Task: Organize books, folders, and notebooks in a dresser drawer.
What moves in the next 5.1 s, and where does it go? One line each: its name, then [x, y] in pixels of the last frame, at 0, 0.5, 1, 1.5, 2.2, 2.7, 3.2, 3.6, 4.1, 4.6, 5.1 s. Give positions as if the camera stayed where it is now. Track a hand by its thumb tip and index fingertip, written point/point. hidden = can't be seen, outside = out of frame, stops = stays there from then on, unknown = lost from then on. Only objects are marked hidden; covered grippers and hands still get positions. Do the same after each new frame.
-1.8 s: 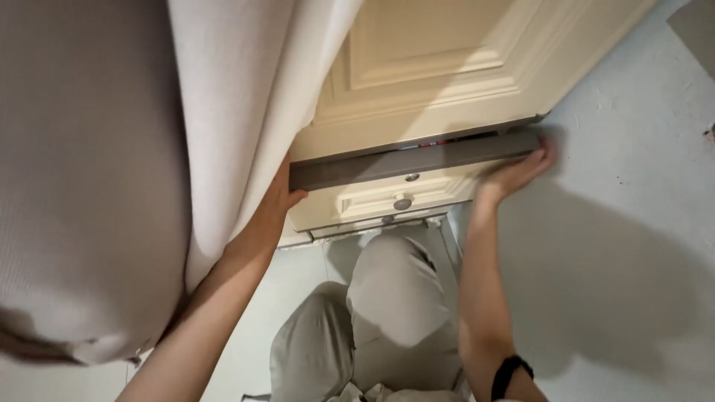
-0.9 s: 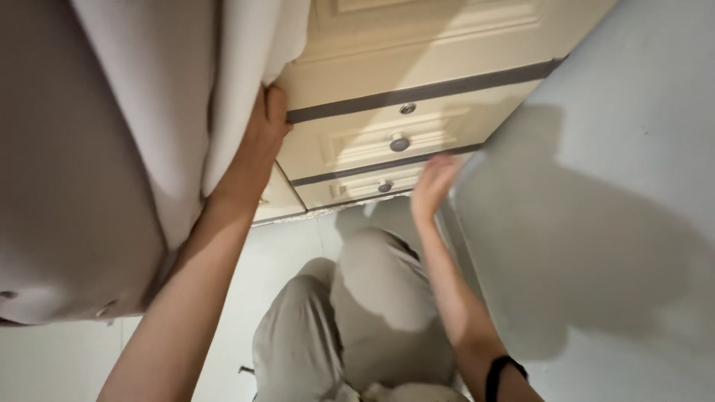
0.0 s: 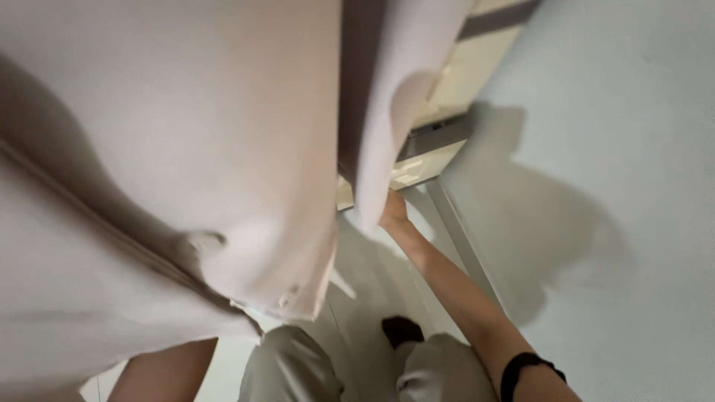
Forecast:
cream drawer with gray trim and single knob: [411, 159] [410, 224] [411, 227] [426, 211] [426, 211] [426, 211] [426, 211] [426, 211] [408, 242] [418, 288] [424, 263]
blue and purple plastic folder with letter A: hidden [431, 162] [431, 162] [449, 196] [412, 219] [366, 278] [194, 373] [227, 325] [239, 352] stops
left hand: [302, 167]/[300, 139] [327, 201]/[324, 177] [339, 196]/[334, 173] [350, 219]/[340, 198] [341, 326]/[350, 313] [308, 356]/[303, 316] outside [214, 337]/[163, 352] [374, 291]/[369, 258] [387, 357]/[385, 315] [432, 380]/[408, 326]
right hand: [365, 199]/[372, 195] [413, 278]/[406, 272] [414, 287]/[406, 276] [421, 249]/[429, 220] [457, 301]/[447, 287] outside [415, 293]/[410, 262] [412, 294]/[403, 264] [409, 305]/[403, 283] [433, 358]/[424, 333] [458, 359]/[457, 334]

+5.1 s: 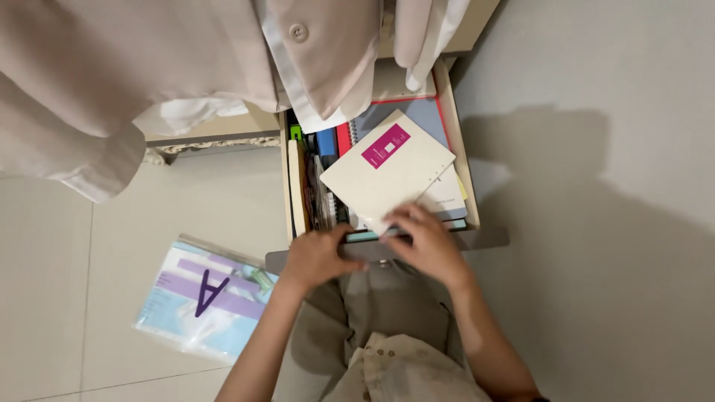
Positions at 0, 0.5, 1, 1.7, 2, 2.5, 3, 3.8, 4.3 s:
loose-leaf paper pack with magenta label: [388, 170] [389, 171] [332, 193] [339, 197] [351, 204] [369, 209] [366, 204] [358, 212] [381, 182]
plain cream loose-leaf paper pack: [397, 82] [397, 82] [375, 90] [345, 180] [359, 209] [377, 233] [370, 232] [357, 237] [155, 264]
left hand: [365, 268]/[351, 226] [355, 186]/[326, 158] [294, 193]/[285, 175] [300, 188]/[306, 178] [329, 224]/[314, 195] [322, 255]/[305, 242] [316, 242]/[294, 217] [292, 258]/[274, 237] [142, 333]/[121, 309]
right hand: [384, 240]/[385, 222] [419, 226]/[421, 207] [357, 118]/[354, 105] [364, 209]/[355, 200] [400, 205]/[414, 175] [424, 207]/[422, 186] [417, 216]/[417, 197] [423, 218]/[417, 198] [440, 207]/[433, 187]

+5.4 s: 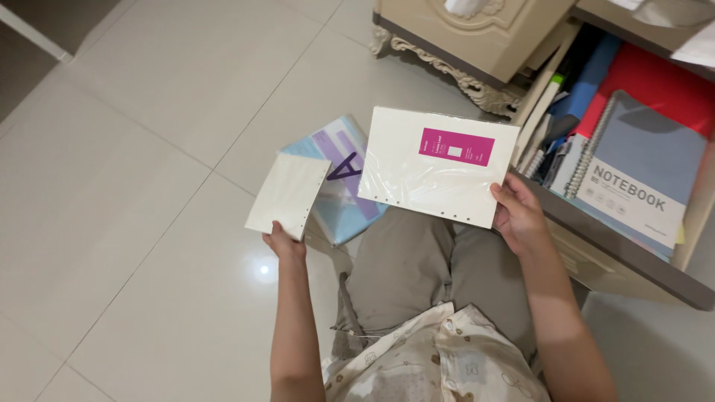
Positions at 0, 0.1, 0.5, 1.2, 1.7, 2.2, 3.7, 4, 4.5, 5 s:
loose-leaf paper pack with magenta label: [438, 165] [428, 167] [386, 175] [319, 183] [310, 194] stops
plain cream loose-leaf paper pack: [287, 195] [283, 194] [278, 222] [262, 232] stops
gray spiral notebook: [635, 170] [635, 170] [635, 170] [635, 170] [623, 153] [632, 129] [641, 138] [651, 128] [603, 168] [563, 201]
red binder: [648, 95] [648, 95] [648, 95] [648, 95] [648, 95] [648, 95] [567, 124] [583, 122] [596, 152] [562, 187]
white and blue illustrated book: hidden hidden hidden hidden hidden [610, 183] [610, 183] [610, 183] outside outside
left hand: [276, 224]/[263, 231] [273, 223]/[261, 232] [280, 202]/[297, 194] [348, 173]/[328, 160] [578, 161]/[573, 138] [573, 134]/[584, 119] [580, 120]/[553, 123] [606, 96]/[590, 105] [545, 157]/[545, 164] [498, 208]/[490, 208]
right hand: [495, 186]/[487, 172] [485, 185]/[478, 172] [441, 183]/[437, 173] [571, 200]/[552, 193] [597, 225]/[612, 184] [601, 179]/[616, 159] [608, 220]/[619, 220] [627, 164]/[660, 132] [638, 233]/[640, 199] [595, 279]/[598, 248]

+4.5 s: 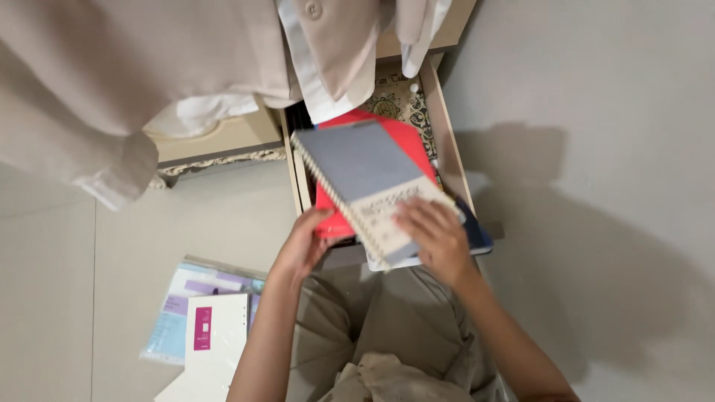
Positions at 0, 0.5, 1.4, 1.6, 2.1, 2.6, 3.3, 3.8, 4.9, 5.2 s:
gray spiral notebook: [374, 190] [367, 234] [434, 186] [402, 232] hidden hidden hidden hidden hidden hidden
red binder: [363, 179] [353, 229] [359, 239] [362, 247] [371, 239] [363, 268] [321, 347] [337, 312] stops
white and blue illustrated book: [452, 234] [409, 209] stops
tan ornamented Al-Qur'an book: [397, 103] [397, 103] [397, 103] [397, 103] [397, 103] [397, 103] [397, 103] [384, 123] [389, 146] [385, 145]
thick blue book: hidden [339, 150] [339, 150] [339, 150] [339, 150] [339, 150] [339, 150] [339, 150] [355, 150] [350, 146]
left hand: [326, 214]/[338, 211] [314, 289]/[321, 279] [292, 279]/[282, 270] [305, 284]/[299, 273] [332, 270]/[302, 248] [320, 322]/[310, 289] [247, 323]/[232, 310] [385, 189]/[378, 172] [388, 194]/[371, 195] [385, 188]/[379, 195]
right hand: [421, 233]/[396, 215] [420, 290]/[398, 273] [477, 247]/[480, 237] [413, 289]/[398, 264] [475, 255]/[462, 247] [440, 311]/[436, 280] [399, 316]/[385, 298] [389, 182]/[379, 147] [386, 197]/[377, 154] [383, 192]/[377, 146]

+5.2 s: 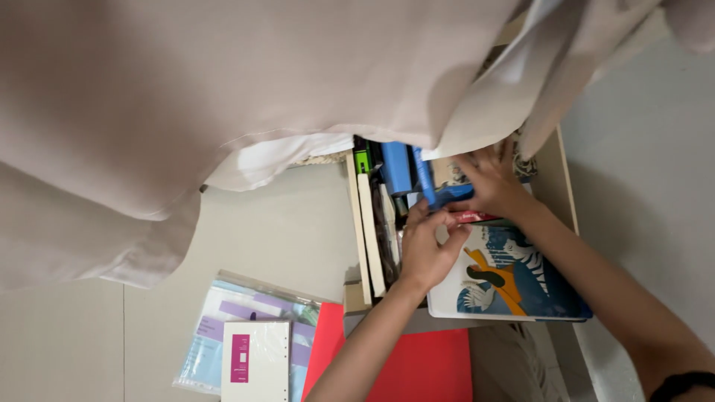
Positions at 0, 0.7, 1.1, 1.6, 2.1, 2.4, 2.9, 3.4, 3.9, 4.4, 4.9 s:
tan ornamented Al-Qur'an book: [475, 165] [502, 139] [495, 153] [481, 169] [471, 172] [470, 169] [467, 163] [485, 167] [480, 179] [466, 158] [475, 118]
thick blue book: [445, 188] [465, 160] [468, 164] [443, 188] [436, 188] [434, 186] [428, 183] [431, 184] [438, 201] [445, 191] [478, 198]
left hand: [467, 227]/[455, 233] [452, 220]/[429, 208] [460, 207]/[422, 200] [465, 228]/[437, 218] [473, 261]/[453, 218] [476, 257]/[453, 214] [481, 265]/[459, 213] [478, 257]/[458, 208] [458, 236]/[426, 208] [464, 236]/[445, 197] [449, 217]/[439, 191]
right hand: [449, 211]/[452, 151] [470, 175]/[478, 134] [468, 180]/[476, 138] [449, 213]/[453, 167] [446, 219]/[450, 164] [445, 216]/[445, 162] [443, 214]/[429, 158] [438, 220]/[419, 168] [445, 222]/[414, 186] [461, 190]/[452, 146] [521, 284]/[521, 254]

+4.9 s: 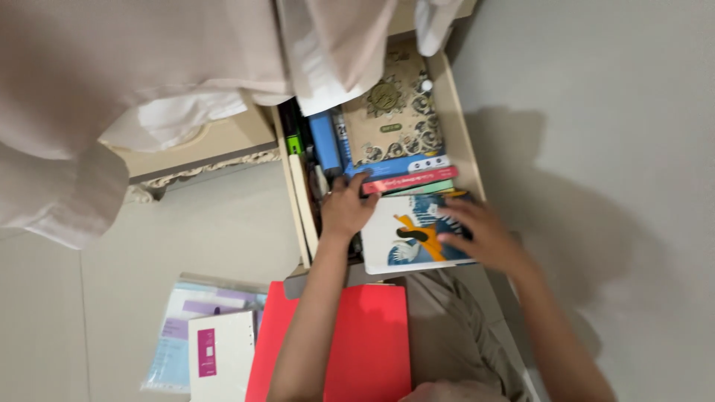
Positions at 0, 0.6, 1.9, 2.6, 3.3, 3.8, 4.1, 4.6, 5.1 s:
red binder: [333, 344] [333, 344] [363, 344] [367, 398] [359, 346] [355, 334] [357, 334] [354, 335] [358, 343]
white and blue illustrated book: [419, 232] [431, 245] [420, 269] stops
left hand: [377, 193]/[366, 173] [364, 199]/[361, 182] [235, 359]/[262, 328] [240, 349]/[269, 321] [230, 295]/[271, 269] [271, 299]/[282, 288] [272, 293]/[284, 280] [274, 294]/[285, 280] [279, 287]/[294, 280]
right hand: [440, 237]/[438, 212] [480, 249]/[485, 242] [470, 341]/[442, 317] [460, 316]/[468, 291] [430, 296]/[427, 292] [429, 305]/[431, 292] [427, 353]/[413, 343] outside/[393, 381] [415, 295]/[421, 291]

